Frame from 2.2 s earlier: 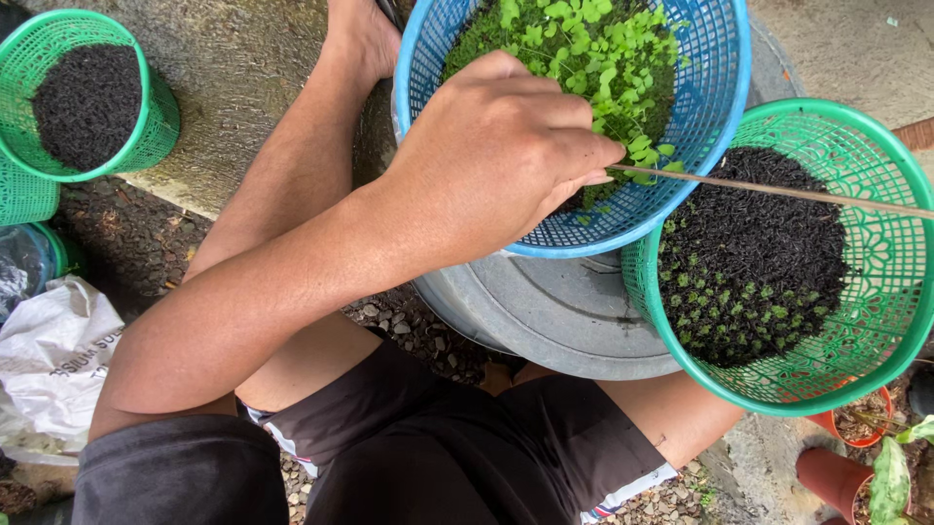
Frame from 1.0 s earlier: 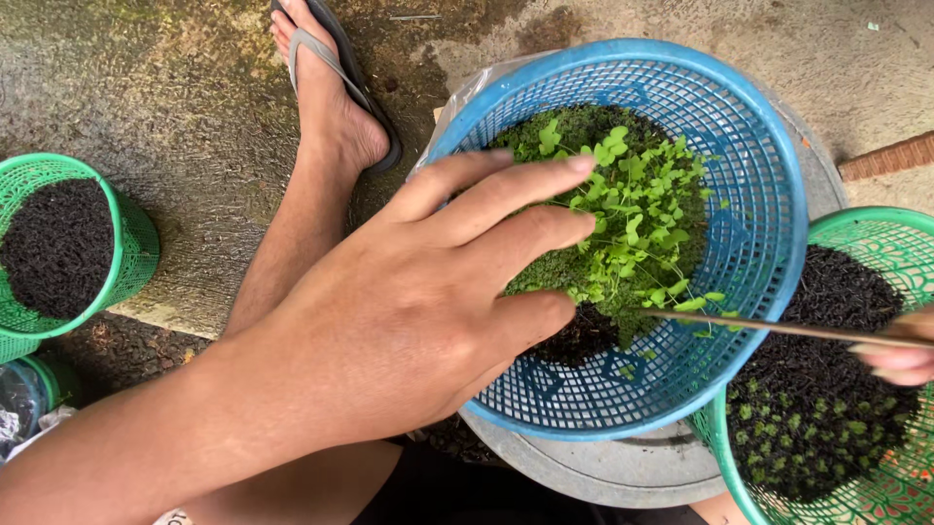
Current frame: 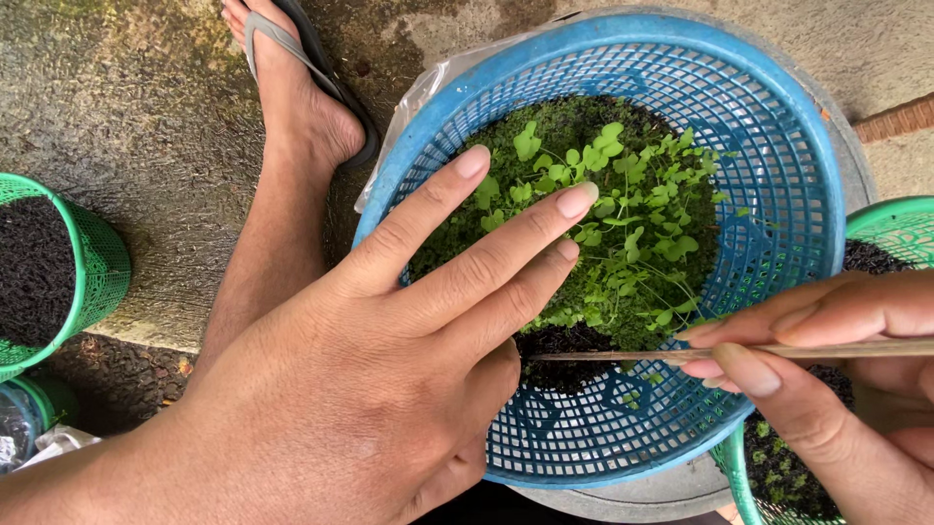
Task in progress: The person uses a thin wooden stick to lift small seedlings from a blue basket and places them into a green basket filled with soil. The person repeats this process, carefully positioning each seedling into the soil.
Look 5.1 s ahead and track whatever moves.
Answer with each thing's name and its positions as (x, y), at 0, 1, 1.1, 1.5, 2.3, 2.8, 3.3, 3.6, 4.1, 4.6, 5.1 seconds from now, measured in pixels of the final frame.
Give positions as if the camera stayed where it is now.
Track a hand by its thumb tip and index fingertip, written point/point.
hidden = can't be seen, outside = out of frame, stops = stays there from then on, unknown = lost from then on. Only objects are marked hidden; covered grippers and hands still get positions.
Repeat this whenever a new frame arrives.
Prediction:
thin wooden stick: (737, 353) (738, 355) (738, 354) (739, 356) (729, 347) (728, 351) (735, 375) (741, 381) (733, 403) (722, 366) (720, 368)
left hand: (486, 474)/(469, 353) (482, 480)/(485, 381) (484, 478)/(486, 369) (509, 507)/(460, 420) (511, 478)/(473, 407) (510, 485)/(480, 407) (480, 464)/(463, 361) (484, 460)/(465, 349) (480, 457)/(456, 367) (458, 492)/(432, 413) (459, 495)/(404, 456)
right hand: (754, 359)/(786, 314) (762, 361)/(792, 327) (766, 362)/(796, 321) (758, 359)/(792, 320) (738, 348)/(772, 320) (743, 353)/(773, 325) (813, 403)/(796, 366) (792, 405)/(772, 376) (800, 429)/(808, 398) (784, 370)/(819, 344) (787, 382)/(815, 341)

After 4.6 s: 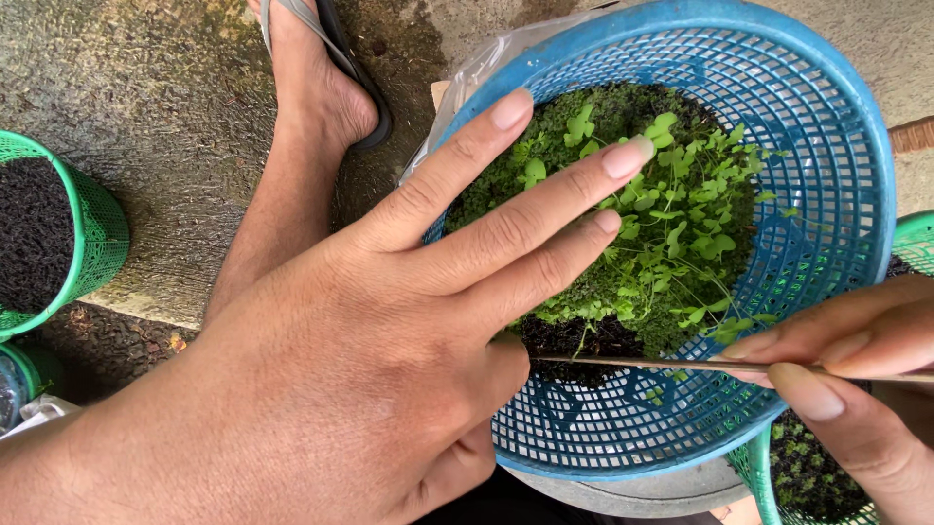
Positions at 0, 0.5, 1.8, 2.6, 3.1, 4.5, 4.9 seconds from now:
left hand: (482, 479)/(455, 399) (483, 482)/(424, 441) (475, 488)/(435, 422) (476, 482)/(434, 420) (476, 481)/(438, 419) (473, 471)/(456, 382) (473, 475)/(449, 400)
right hand: (800, 375)/(837, 351) (802, 387)/(833, 348) (762, 397)/(785, 355) (756, 392)/(781, 351) (756, 393)/(780, 357) (786, 374)/(815, 340) (775, 363)/(806, 328)

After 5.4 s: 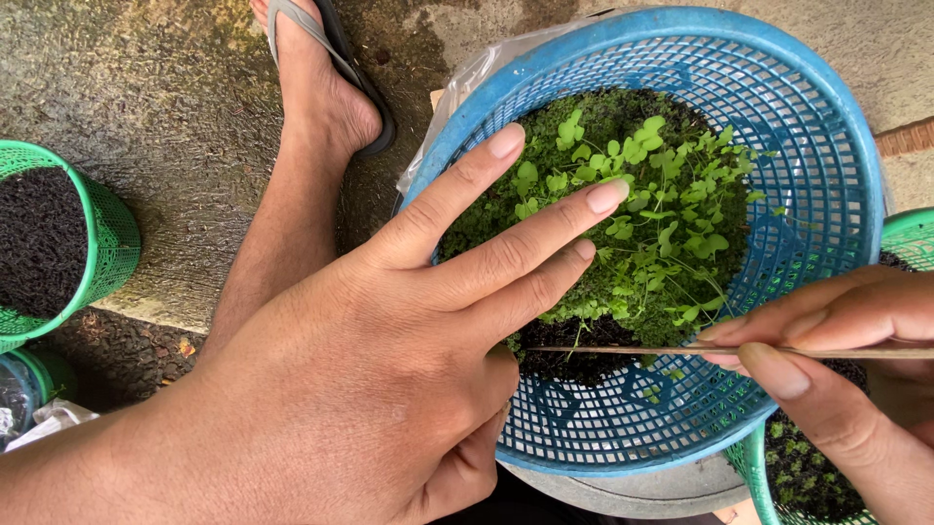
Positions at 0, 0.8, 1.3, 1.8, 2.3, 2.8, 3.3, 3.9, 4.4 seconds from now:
thin wooden stick: (737, 351) (735, 336) (737, 328) (738, 327) (735, 320) (725, 305) (727, 300) (721, 298) (708, 303)
left hand: (472, 469)/(442, 401) (475, 464)/(466, 375) (473, 477)/(450, 402) (480, 494)/(449, 422) (511, 481)/(444, 425) (509, 481)/(462, 401) (505, 475)/(461, 411) (502, 471)/(454, 410) (511, 460)/(452, 400)
right hand: (771, 359)/(802, 323) (766, 337)/(785, 298) (761, 334)/(778, 291) (764, 330)/(779, 288) (747, 318)/(741, 308) (752, 293)/(787, 246) (751, 285)/(778, 252) (738, 288)/(756, 266) (736, 296)/(790, 242)

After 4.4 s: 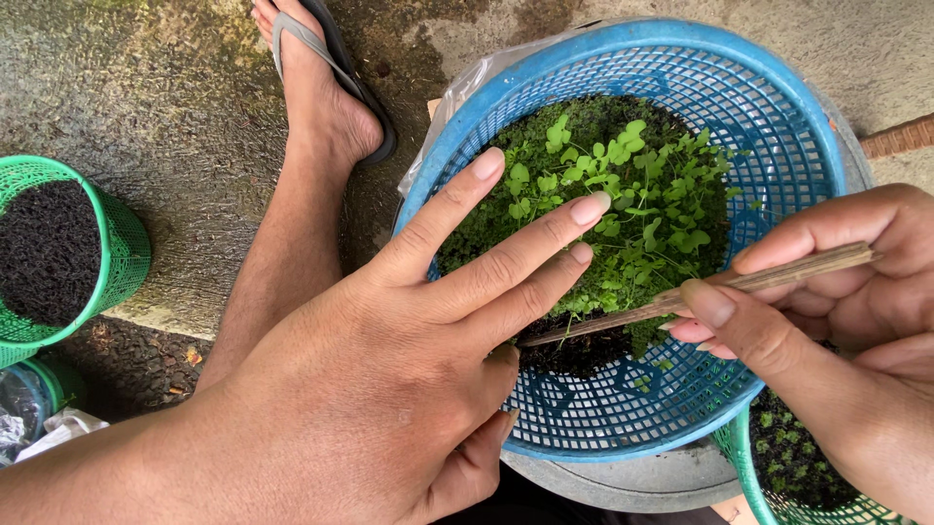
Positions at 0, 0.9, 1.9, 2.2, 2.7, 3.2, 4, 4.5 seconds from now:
thin wooden stick: (698, 298) (704, 292) (700, 290) (715, 293) (771, 307) (878, 325) (904, 344) (903, 350)
small green seedling clump: hidden hidden hidden hidden (585, 401) (708, 411) hidden hidden
left hand: (507, 447)/(451, 393) (519, 463)/(471, 382) (511, 458)/(458, 415) (508, 493)/(467, 431) outside/(541, 462) outside/(700, 468) (796, 479)/(750, 401) (782, 460)/(728, 392)
right hand: (724, 290)/(773, 237) (726, 280)/(769, 230) (738, 280)/(780, 227) (763, 276)/(805, 228) (836, 285)/(877, 246) outside outside outside

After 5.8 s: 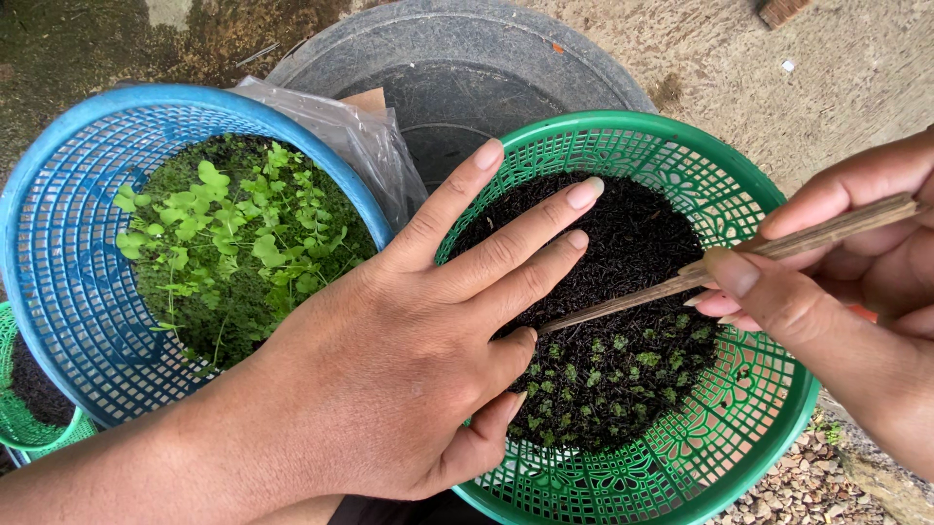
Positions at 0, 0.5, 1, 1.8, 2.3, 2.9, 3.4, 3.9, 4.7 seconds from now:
thin wooden stick: (725, 267) (740, 268) (746, 279) (748, 303) (752, 301) (759, 312) (836, 361) hidden hidden
small green seedling clump: (536, 335) (535, 332) (549, 343) (541, 339) (549, 337) (552, 344) (552, 344) hidden hidden
left hand: (510, 419)/(474, 366) (506, 421)/(481, 354) (517, 421)/(480, 369) (514, 425)/(476, 359) (528, 432)/(494, 348) (525, 421)/(488, 358) (517, 415)/(506, 349) (605, 415)/(588, 323) (569, 375)/(560, 304)
right hand: (732, 252)/(747, 247) (751, 255)/(771, 243) (784, 279)/(794, 263) (782, 305)/(798, 266) (778, 300)/(785, 280) (761, 298)/(757, 283) (860, 330)/(849, 327) outside (800, 358)/(780, 352)

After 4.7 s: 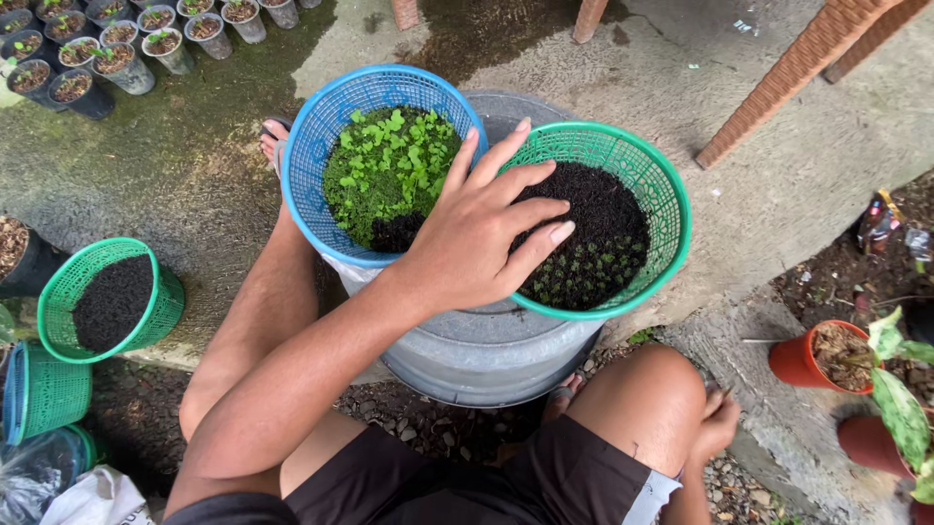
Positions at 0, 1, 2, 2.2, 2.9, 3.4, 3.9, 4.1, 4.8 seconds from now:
thin wooden stick: hidden (691, 253) (490, 202) (485, 203) (479, 205) (481, 206) (477, 202) stops
left hand: (562, 243)/(560, 218) (375, 239)/(399, 223) (359, 257)/(350, 253) (364, 254)/(340, 258) stops
right hand: (726, 358)/(714, 359) (736, 277)/(720, 272) (492, 203)/(496, 185) (485, 210)/(488, 189) (480, 211)/(482, 184) (482, 217)/(477, 190) (475, 214)/(472, 186) stops

